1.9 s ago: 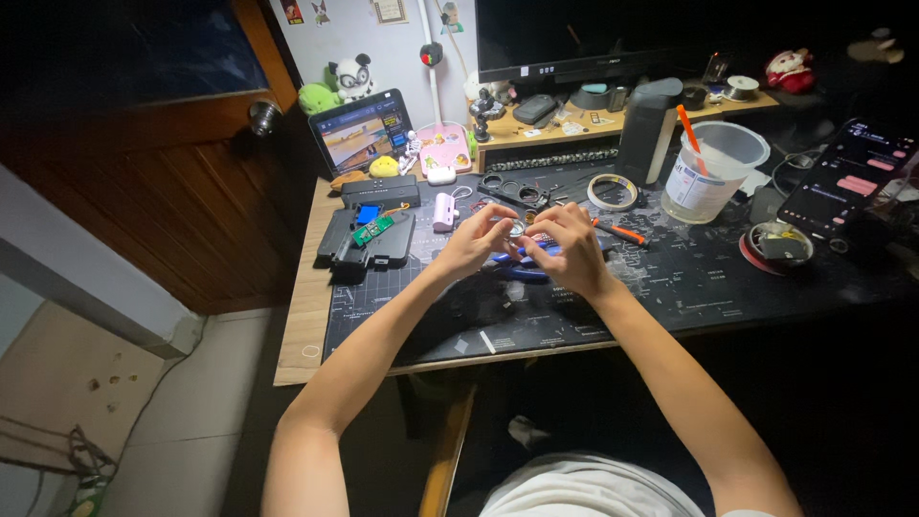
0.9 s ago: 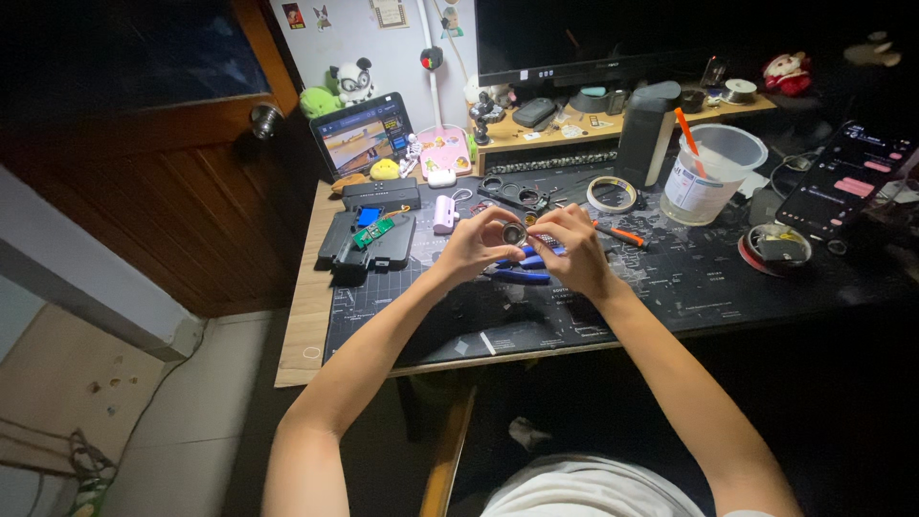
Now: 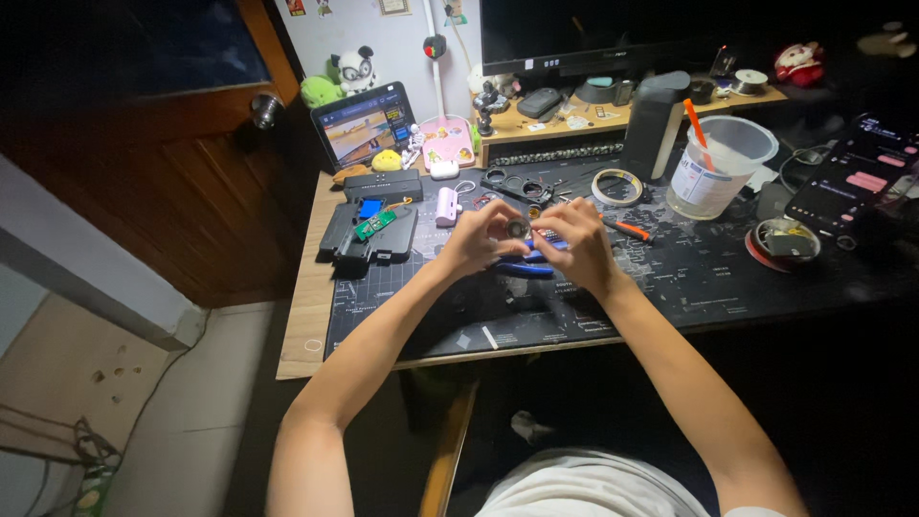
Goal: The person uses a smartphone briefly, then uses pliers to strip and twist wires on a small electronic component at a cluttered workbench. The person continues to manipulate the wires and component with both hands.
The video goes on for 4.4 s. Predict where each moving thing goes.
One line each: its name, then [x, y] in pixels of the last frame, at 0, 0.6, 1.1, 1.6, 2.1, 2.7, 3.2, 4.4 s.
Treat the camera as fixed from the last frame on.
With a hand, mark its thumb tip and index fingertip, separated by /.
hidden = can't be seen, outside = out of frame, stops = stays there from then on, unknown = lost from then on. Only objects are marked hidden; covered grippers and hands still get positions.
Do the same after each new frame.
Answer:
round metal lens ring: [515, 227] [443, 171] [463, 201] hidden hidden hidden hidden hidden
blue-handled pliers: [526, 263] [518, 261] [538, 231] [544, 226] [543, 226] [547, 219] stops
small wired electronic component: hidden [475, 248] [475, 248] [475, 248] [480, 243] [502, 220] [502, 208] [506, 202]
left hand: [531, 253]/[524, 217] [461, 170]/[444, 155] [467, 221]/[472, 210] [463, 243]/[460, 232] [481, 244]/[479, 242] [504, 214]/[506, 209] [500, 206]/[505, 194] [510, 213]/[504, 188]
right hand: [529, 233]/[532, 230] [512, 269]/[512, 248] [535, 240]/[549, 222] [538, 230]/[536, 215] [537, 230]/[535, 211] [541, 220]/[536, 201] [536, 223]/[548, 218] [537, 223]/[558, 227]

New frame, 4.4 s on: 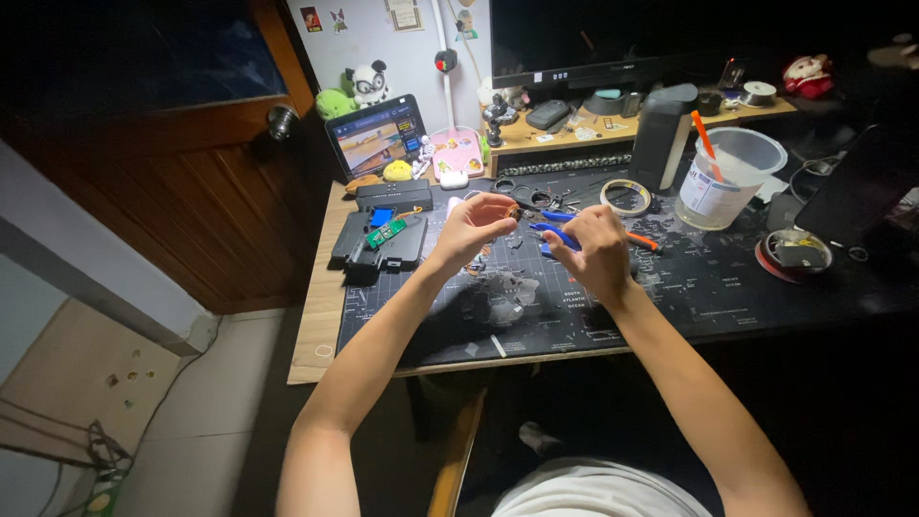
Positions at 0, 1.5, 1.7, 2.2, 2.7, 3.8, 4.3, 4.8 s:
left hand: [519, 223]/[512, 198] [509, 211]/[516, 210] [514, 218]/[515, 209] [514, 218]/[513, 207] [517, 223]/[516, 210] [506, 206]/[517, 195] stops

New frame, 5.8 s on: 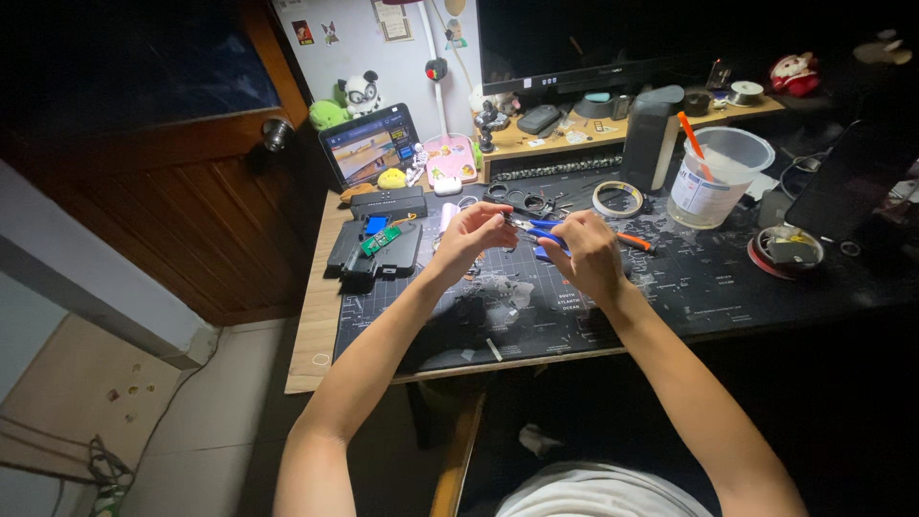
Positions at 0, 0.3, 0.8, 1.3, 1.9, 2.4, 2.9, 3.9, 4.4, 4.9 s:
right hand: [541, 240]/[555, 236] [539, 242]/[551, 237] [532, 245]/[529, 229] [533, 245]/[537, 237] [533, 246]/[539, 239] [528, 247]/[545, 239] [537, 240]/[551, 247] stops

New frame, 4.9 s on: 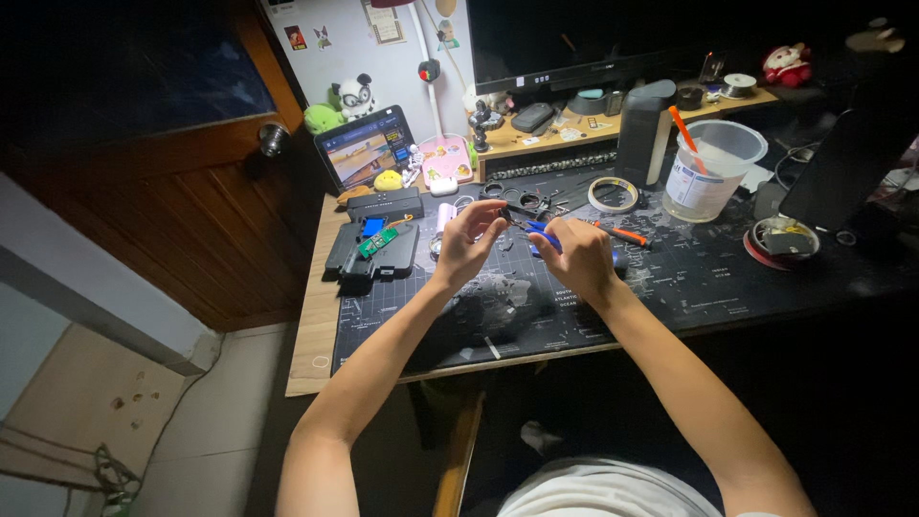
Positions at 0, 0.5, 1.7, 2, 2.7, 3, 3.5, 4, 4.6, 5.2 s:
blue-handled pliers: [540, 233] [539, 232] [542, 227] [541, 229] [529, 265] stops
small wired electronic component: [505, 214] [505, 213] [498, 211] [498, 210] [497, 222] [511, 233] [518, 244] [525, 242] stops
left hand: [505, 220]/[505, 199] [504, 222]/[504, 199] [500, 218]/[496, 200] [499, 218]/[496, 198] [508, 230]/[500, 216] [516, 238]/[510, 229] [523, 252]/[517, 242] [521, 245]/[524, 243] [519, 246]/[514, 254] [523, 248]/[521, 249]
right hand: [528, 238]/[548, 241] [529, 237]/[547, 241] [531, 234]/[550, 238] [530, 234]/[550, 237] [517, 267]/[530, 261] [523, 244]/[523, 238] [528, 245]/[524, 243] [530, 244]/[530, 245] [531, 245]/[530, 246] [530, 252]/[528, 248]

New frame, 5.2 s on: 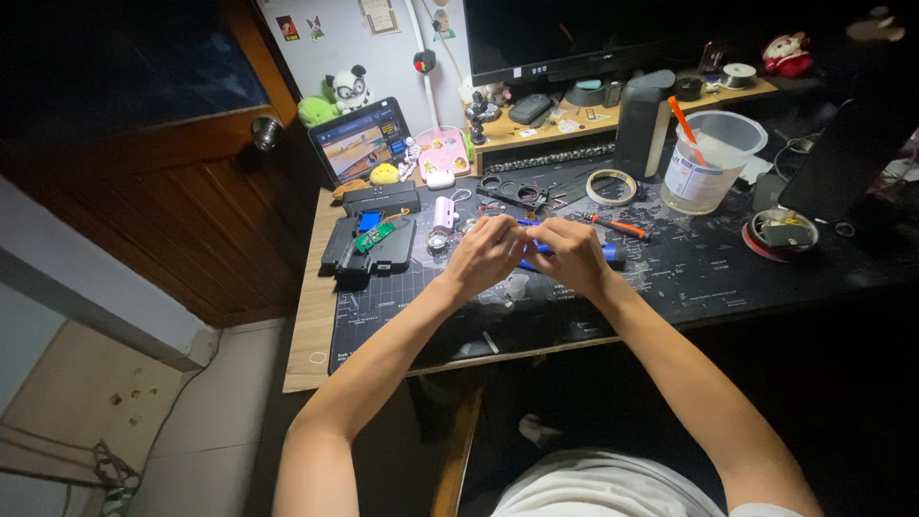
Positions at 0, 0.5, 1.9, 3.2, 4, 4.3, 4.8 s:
left hand: [520, 240]/[519, 242] [522, 237]/[526, 236] [519, 226]/[520, 224] [504, 216]/[507, 219] [518, 230]/[523, 218] [514, 224]/[516, 222] [509, 230]/[509, 230]

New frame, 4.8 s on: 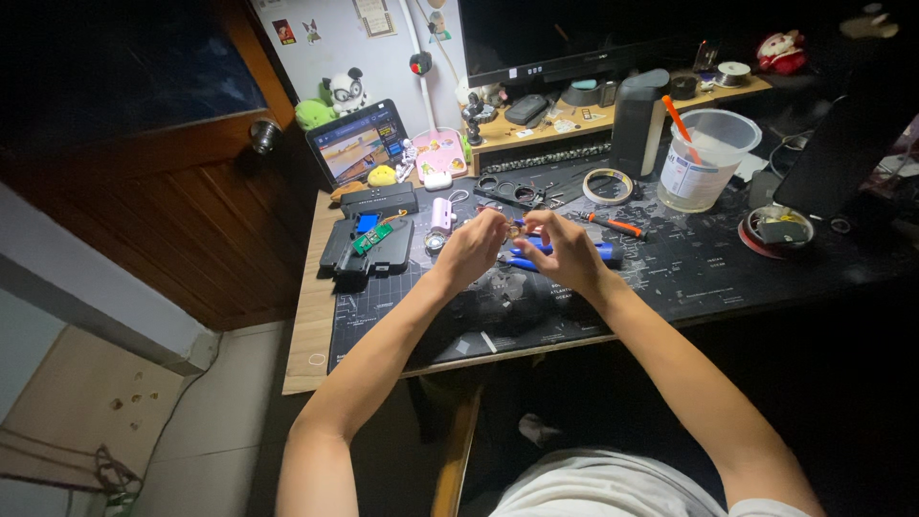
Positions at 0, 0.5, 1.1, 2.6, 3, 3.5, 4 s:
left hand: [505, 228]/[505, 228] [513, 229]/[514, 226] [514, 220]/[521, 228] [510, 241]/[515, 240] [510, 249]/[514, 250] [517, 241]/[525, 242] [517, 222]/[523, 226]
right hand: [516, 242]/[522, 223] [520, 229]/[513, 220] [522, 227]/[519, 219] [516, 239]/[516, 238] [520, 250]/[523, 259] [518, 242]/[517, 248] [523, 232]/[521, 241]

